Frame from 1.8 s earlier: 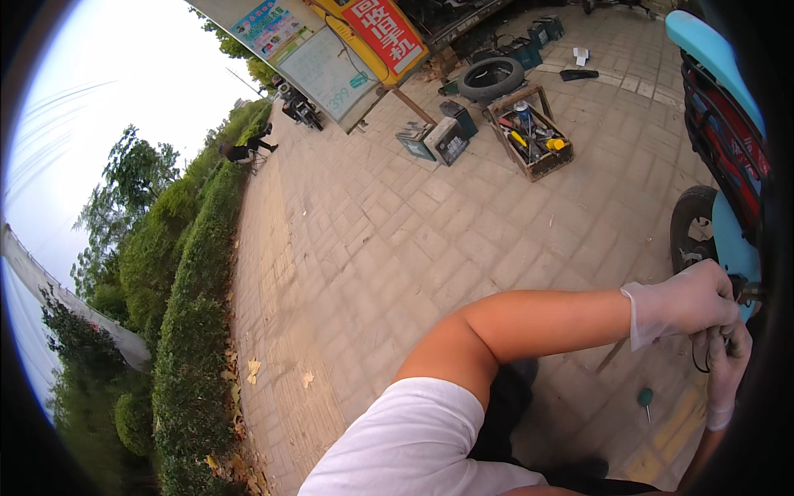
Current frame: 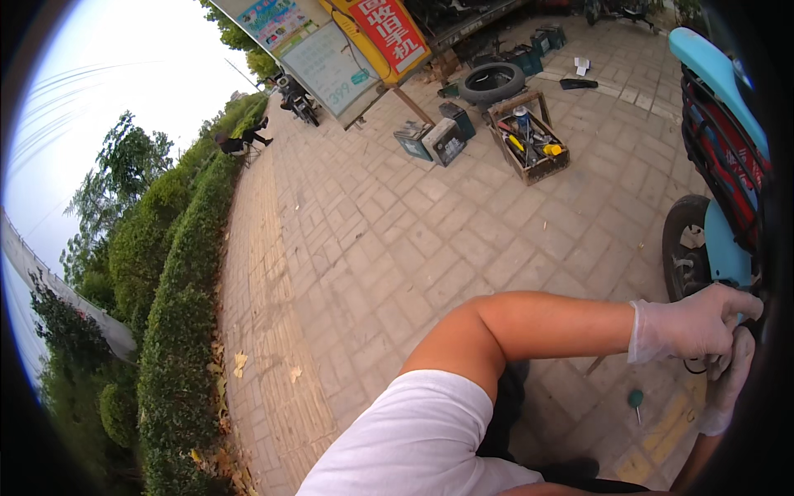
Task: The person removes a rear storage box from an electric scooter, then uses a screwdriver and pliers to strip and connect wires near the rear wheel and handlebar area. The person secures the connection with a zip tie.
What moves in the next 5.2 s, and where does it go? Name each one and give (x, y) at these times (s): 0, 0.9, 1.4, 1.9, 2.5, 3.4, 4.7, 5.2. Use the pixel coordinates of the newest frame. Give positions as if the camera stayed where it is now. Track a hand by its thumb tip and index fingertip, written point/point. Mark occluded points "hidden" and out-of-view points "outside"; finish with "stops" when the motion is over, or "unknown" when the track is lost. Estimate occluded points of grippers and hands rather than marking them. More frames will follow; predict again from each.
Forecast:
black cable with red and blue wire ends: (692, 370) (694, 366) (691, 365) (698, 369) (694, 367) (705, 328) (731, 350) (729, 377)
left hand: (721, 350)/(748, 309) (716, 317)/(718, 302) (707, 314)/(695, 317) (727, 327)/(714, 341) (729, 320)/(730, 314) (710, 308)/(707, 308) (714, 282)/(718, 280) (724, 279)/(725, 286)
right hand: (749, 335)/(733, 355) (718, 325)/(717, 313) (715, 321)/(708, 326) unknown

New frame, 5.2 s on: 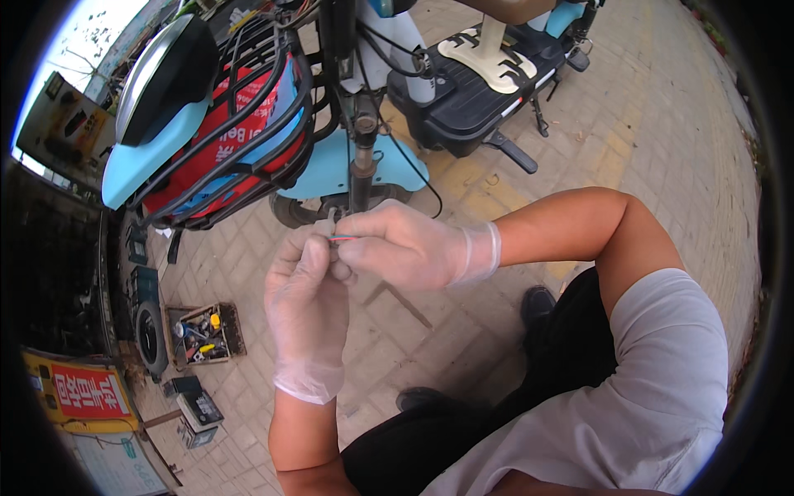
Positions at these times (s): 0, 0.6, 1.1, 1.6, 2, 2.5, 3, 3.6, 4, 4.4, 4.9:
black cable with red and blue wire ends: (438, 208) (394, 260) (409, 247) (430, 216) (452, 200) (478, 194) (470, 196) (490, 198) (474, 202) (455, 206) (433, 215)
wooden toolbox with tools: (203, 335) (203, 335) (203, 335) (203, 335) (203, 335) (204, 334) (246, 366) (258, 379) stops
left hand: (308, 245)/(321, 234) (359, 260)/(350, 229) (445, 328)/(440, 342) (327, 348)/(326, 352) (255, 354)/(242, 353) (249, 348)/(230, 351) (304, 389)/(278, 390) (293, 394)/(282, 400) (291, 356)/(285, 357) (271, 362)/(266, 359) (272, 395)/(266, 389)
right hand: (347, 254)/(349, 269) (389, 239)/(405, 257) (464, 296)/(476, 273) (447, 268)/(451, 257) (454, 256)/(452, 254) (474, 263)/(473, 263) (465, 261)/(462, 262) (496, 266)/(488, 265) (490, 276)/(483, 273) (476, 283)/(472, 278) (456, 285)/(447, 280)

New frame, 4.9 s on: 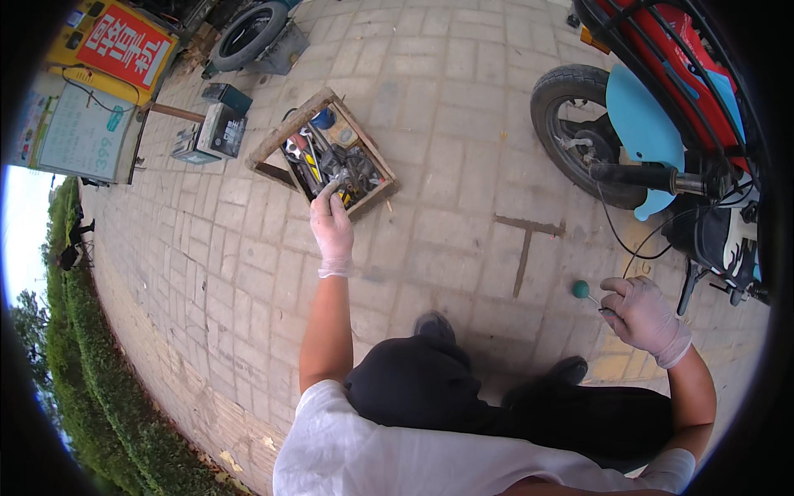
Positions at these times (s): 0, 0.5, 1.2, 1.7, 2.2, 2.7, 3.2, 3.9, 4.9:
black cable with red and blue wire ends: (635, 253) (632, 259) (677, 253) (677, 253) (677, 253) (673, 265) (669, 269) (702, 261) (726, 238)
black-handled scissors: hidden (318, 152) (616, 243) (592, 306) (623, 340) (663, 317) hidden hidden (658, 285)
left hand: (331, 195)/(331, 183) (320, 158)/(323, 150) (537, 175)/(561, 171) (584, 324)/(579, 319) (603, 257)/(620, 244) (610, 260)/(628, 252) (615, 259)/(619, 255) (624, 269)/(633, 267) (627, 223)/(628, 222)
right hand: (607, 321)/(609, 311) (597, 328)/(601, 317) (641, 319)/(609, 261) (588, 339)/(590, 312) (613, 354)/(616, 324) (659, 318)/(648, 314) unknown

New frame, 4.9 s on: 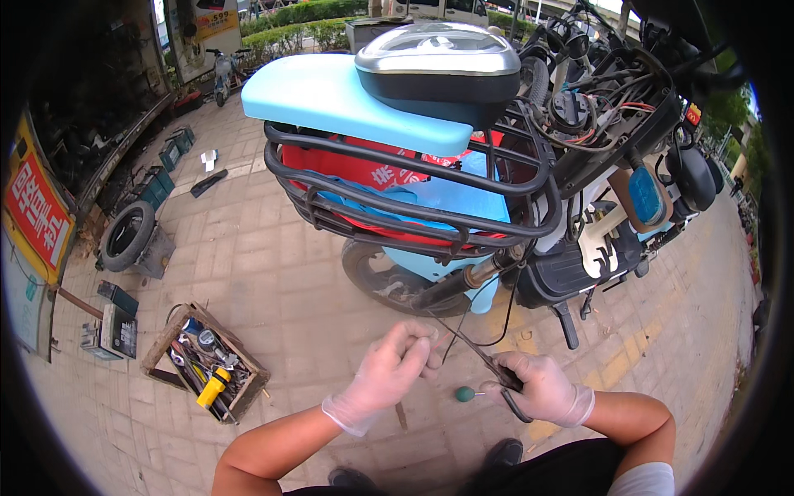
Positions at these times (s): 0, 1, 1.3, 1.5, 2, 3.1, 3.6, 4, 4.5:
black cable with red and blue wire ends: (457, 331) (490, 386) (488, 391) (489, 393) (497, 362) (501, 353) (506, 363) (511, 367) (520, 365)
black-handled scissors: (493, 366) (472, 364) (474, 363) (478, 362) (484, 364) (490, 356) (486, 361) (485, 362) (512, 347)
right hand: (485, 391)/(492, 367) (471, 379)/(479, 353) (474, 376)/(481, 355) (472, 370)/(480, 348) (483, 380)/(490, 356) (485, 371)/(493, 346) (482, 378)/(489, 355) (480, 378)/(489, 355) (496, 360)/(502, 346)

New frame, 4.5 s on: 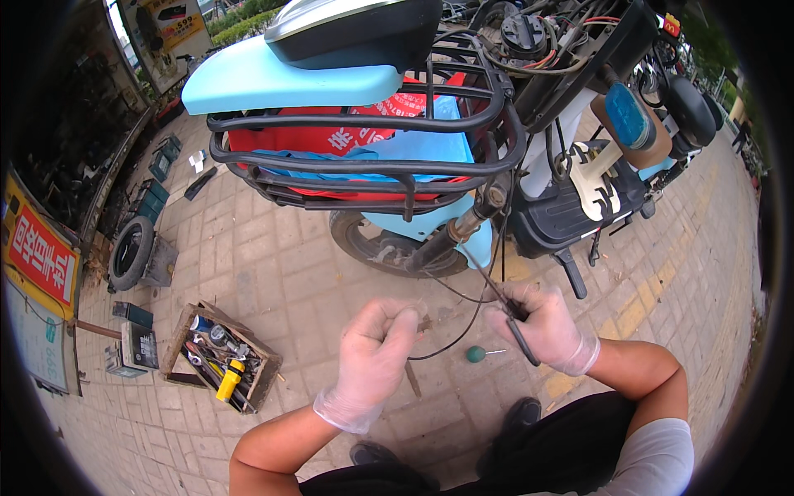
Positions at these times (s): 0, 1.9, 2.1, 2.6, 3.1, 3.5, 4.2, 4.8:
black cable with red and blue wire ends: (463, 335) (454, 351) (489, 340) (442, 296) (456, 333) (423, 266) (422, 226) (442, 219)
black-handled scissors: (506, 304) (478, 329) (559, 255) (475, 386) (490, 374) stops
round black horn with wiring: (522, 33) (522, 33) (522, 33) (522, 33) (522, 33) (522, 33) (522, 33) (487, 54)
left hand: (413, 314)/(418, 311) (414, 303)/(422, 303) (419, 320)/(429, 319) (397, 303)/(408, 299) (459, 344)/(465, 324) (503, 260)/(504, 242) (379, 81)/outside (455, 62)/(455, 46)
right hand: (488, 320)/(494, 303) (470, 343)/(474, 322) (532, 256)/(535, 255) (492, 389)/(477, 379) (485, 369)/(474, 306) (521, 289)/(496, 273) (533, 189)/(516, 176) (596, 219)/(576, 193)

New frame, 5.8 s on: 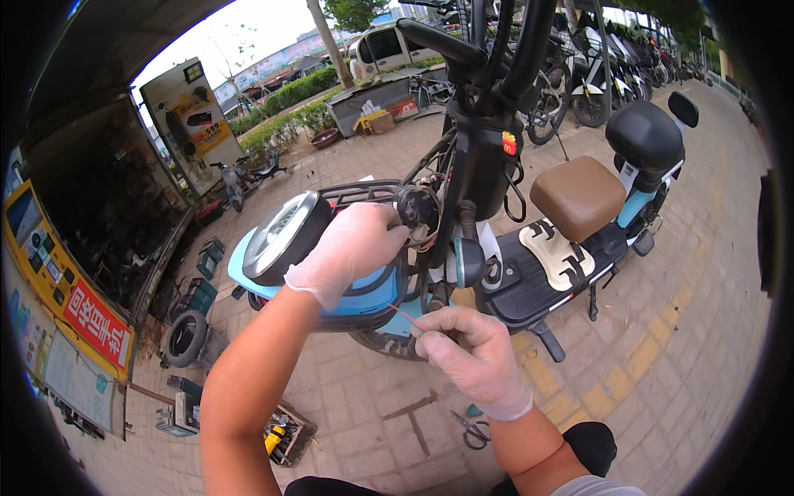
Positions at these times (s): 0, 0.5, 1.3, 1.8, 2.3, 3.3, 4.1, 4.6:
black cable with red and blue wire ends: (412, 322) (410, 292) (409, 303) (463, 353) stops
left hand: (402, 233)/(395, 228) (389, 257)/(391, 244) (386, 237)/(374, 226) (375, 219)/(376, 215) (386, 229)/(383, 228) stops
right hand: (424, 341)/(414, 330) (420, 304)/(415, 296) (412, 308)/(406, 305) (546, 277)/(538, 254) unknown

